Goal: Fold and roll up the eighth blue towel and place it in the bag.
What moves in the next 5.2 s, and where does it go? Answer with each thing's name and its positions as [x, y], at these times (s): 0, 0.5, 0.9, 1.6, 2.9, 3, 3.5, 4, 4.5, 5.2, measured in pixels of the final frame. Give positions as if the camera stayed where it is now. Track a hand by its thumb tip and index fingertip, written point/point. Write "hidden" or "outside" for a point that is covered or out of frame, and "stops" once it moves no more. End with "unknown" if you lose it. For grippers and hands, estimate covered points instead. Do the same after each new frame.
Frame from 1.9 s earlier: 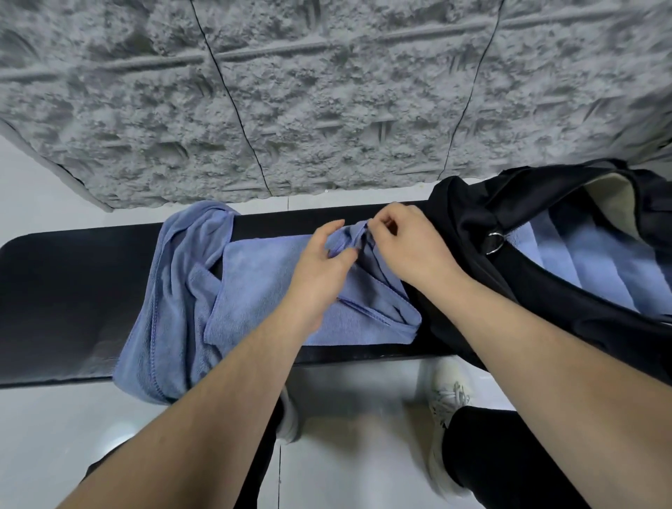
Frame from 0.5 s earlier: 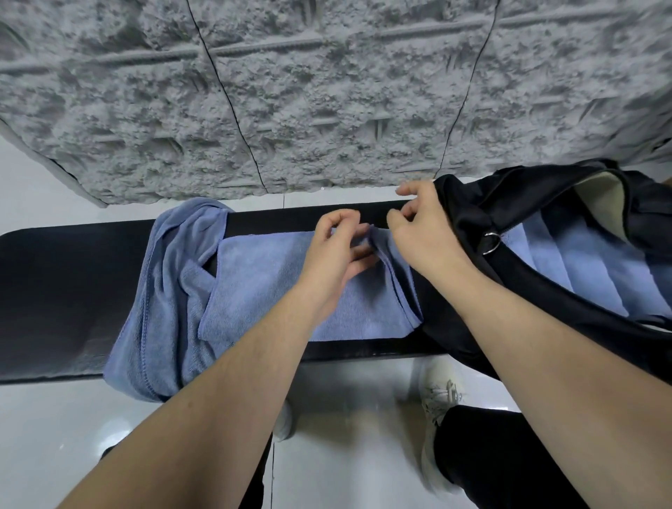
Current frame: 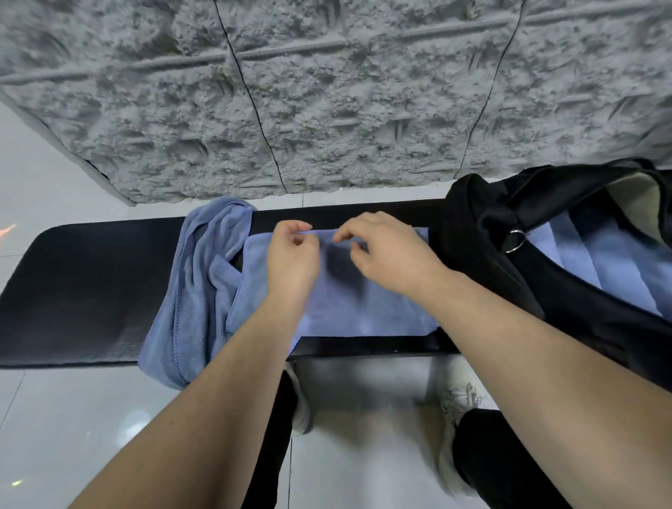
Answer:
blue towel: [338, 285] [331, 282] [323, 284] [333, 287] [321, 282] [324, 282] [331, 279] [348, 248] [346, 248] [330, 263]
left hand: [308, 238]/[309, 226] [268, 253]/[249, 220] [262, 231]/[269, 233] [278, 237]/[270, 228] [257, 217]/[246, 220] [252, 219]/[245, 216] [236, 203]/[244, 201] [265, 223]/[244, 207] [280, 218]/[276, 193] [300, 251]/[303, 246]
right hand: [356, 244]/[335, 237] [300, 257]/[282, 214] [303, 252]/[299, 245] [309, 269]/[303, 265] [283, 228]/[284, 226] [280, 230]/[277, 225] [274, 232]/[278, 227] [336, 177]/[347, 174] [352, 187]/[369, 163] [363, 269]/[373, 226]

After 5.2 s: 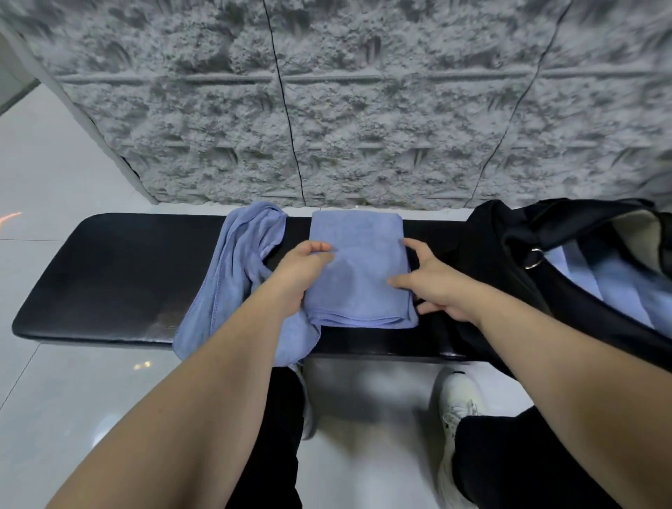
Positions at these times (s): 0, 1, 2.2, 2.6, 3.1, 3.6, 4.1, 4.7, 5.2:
blue towel: [359, 269] [372, 278] [381, 280] [380, 279] [379, 275] [381, 276] [381, 272] [380, 267] [380, 266]
left hand: [332, 255]/[336, 251] [366, 331]/[364, 308] [348, 333]/[360, 327] [337, 328]/[358, 324] [343, 319]/[354, 331] [344, 346]/[352, 338] [347, 316]/[353, 319] [335, 298]/[349, 309] [348, 306]/[349, 294]
right hand: [390, 277]/[399, 239] [395, 336]/[387, 309] [416, 338]/[405, 322] [415, 327]/[407, 326] [417, 327]/[393, 325] [419, 354]/[414, 343] [419, 323]/[401, 312] [418, 303]/[402, 301] [425, 303]/[410, 300]

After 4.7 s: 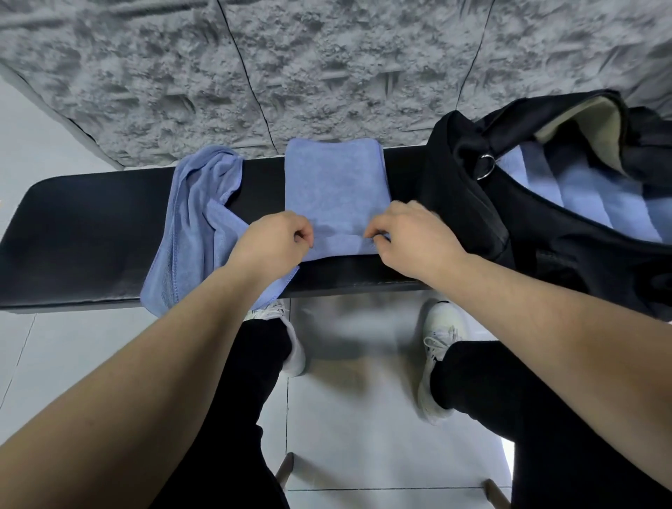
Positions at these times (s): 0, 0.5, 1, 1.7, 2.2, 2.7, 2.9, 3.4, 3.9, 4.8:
blue towel: [337, 199] [337, 198] [337, 199] [346, 211] [347, 210] [347, 208] [347, 208] [349, 218] stops
left hand: [294, 236]/[309, 246] [308, 243]/[310, 232] [309, 250]/[310, 233] [299, 256]/[305, 265] [302, 253]/[320, 242] [310, 242]/[316, 241] [319, 250]/[319, 235] [321, 258]/[307, 266] [321, 245]/[327, 232] [324, 255]/[329, 228]
right hand: [379, 233]/[364, 233] [385, 231]/[372, 231] [386, 239]/[370, 228] [398, 248]/[377, 243] [394, 240]/[369, 237] [392, 263]/[383, 253] [395, 257]/[384, 248] [394, 250]/[376, 239] [392, 233]/[381, 233] [395, 245]/[383, 232]

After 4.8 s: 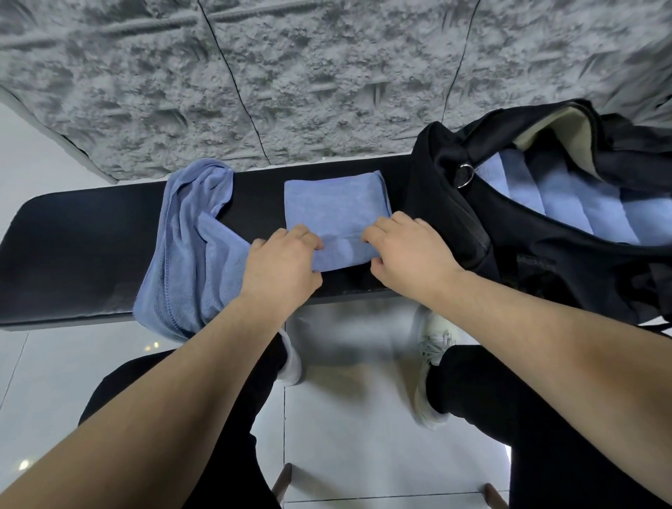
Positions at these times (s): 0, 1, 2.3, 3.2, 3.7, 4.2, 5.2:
blue towel: [337, 224] [341, 234] [340, 231] [343, 242] [343, 252] stops
left hand: [314, 264]/[319, 238] [312, 253]/[316, 240] [317, 259]/[320, 230] [319, 243]/[322, 238] [318, 249]/[319, 246] [336, 258]/[335, 243] [338, 269]/[339, 232]
right hand: [383, 252]/[372, 240] [381, 253]/[369, 241] [375, 254]/[363, 232] [377, 258]/[359, 244] [366, 268]/[352, 243] [358, 262]/[357, 248] [358, 257]/[352, 233]

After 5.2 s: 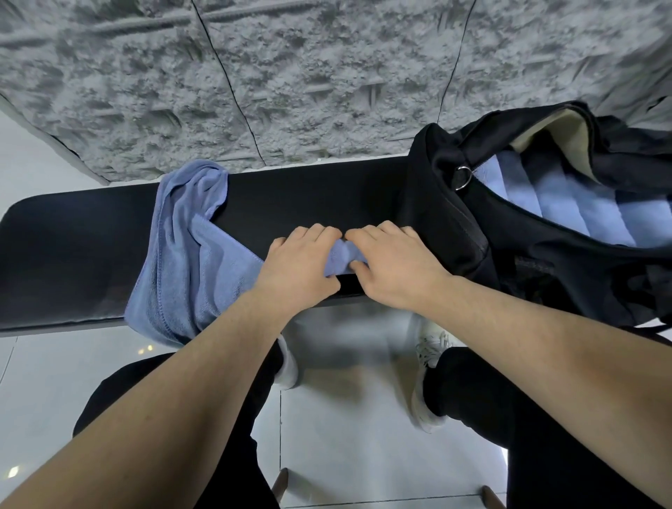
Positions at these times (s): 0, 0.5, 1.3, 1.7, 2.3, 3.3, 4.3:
blue towel: [343, 257] [345, 258] [343, 242] [340, 227] [336, 242] [563, 207] [561, 190]
left hand: [335, 271]/[336, 234] [337, 266]/[335, 244] [325, 251]/[334, 212] [316, 233]/[328, 188] [340, 214]/[299, 202] [512, 145]/[466, 114] [559, 259]/[545, 259]
right hand: [355, 260]/[349, 235] [352, 258]/[348, 235] [348, 253]/[351, 226] [338, 233]/[351, 211] [335, 276]/[348, 233] [564, 166]/[529, 142] [556, 150]/[560, 175]

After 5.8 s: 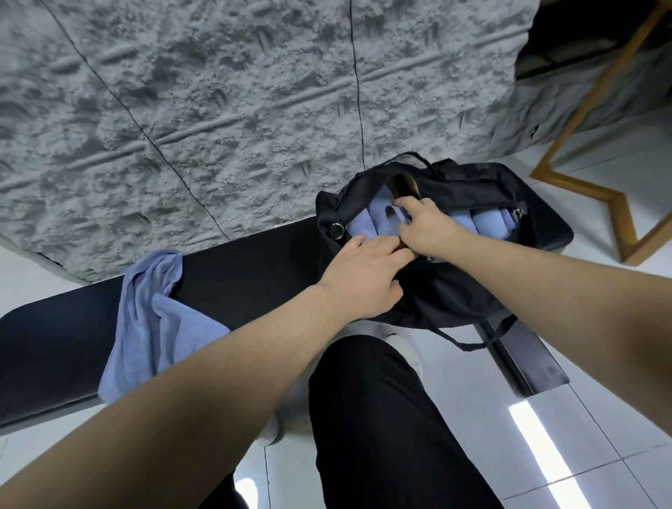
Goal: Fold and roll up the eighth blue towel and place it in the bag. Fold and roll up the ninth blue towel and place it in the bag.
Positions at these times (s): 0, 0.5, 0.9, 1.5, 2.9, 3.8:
blue towel: [153, 325] [153, 325] [153, 325] [153, 325] [214, 303] [248, 288]
left hand: [395, 277]/[411, 252] [318, 296]/[329, 251] [241, 324]/[250, 288] [173, 352]/[176, 325] [172, 291]/[172, 281] [175, 296]/[171, 279]
right hand: [403, 220]/[393, 200] [326, 239]/[322, 251] [243, 271]/[242, 287] [206, 307]/[197, 305] [211, 262]/[205, 259] [245, 230]/[242, 237]

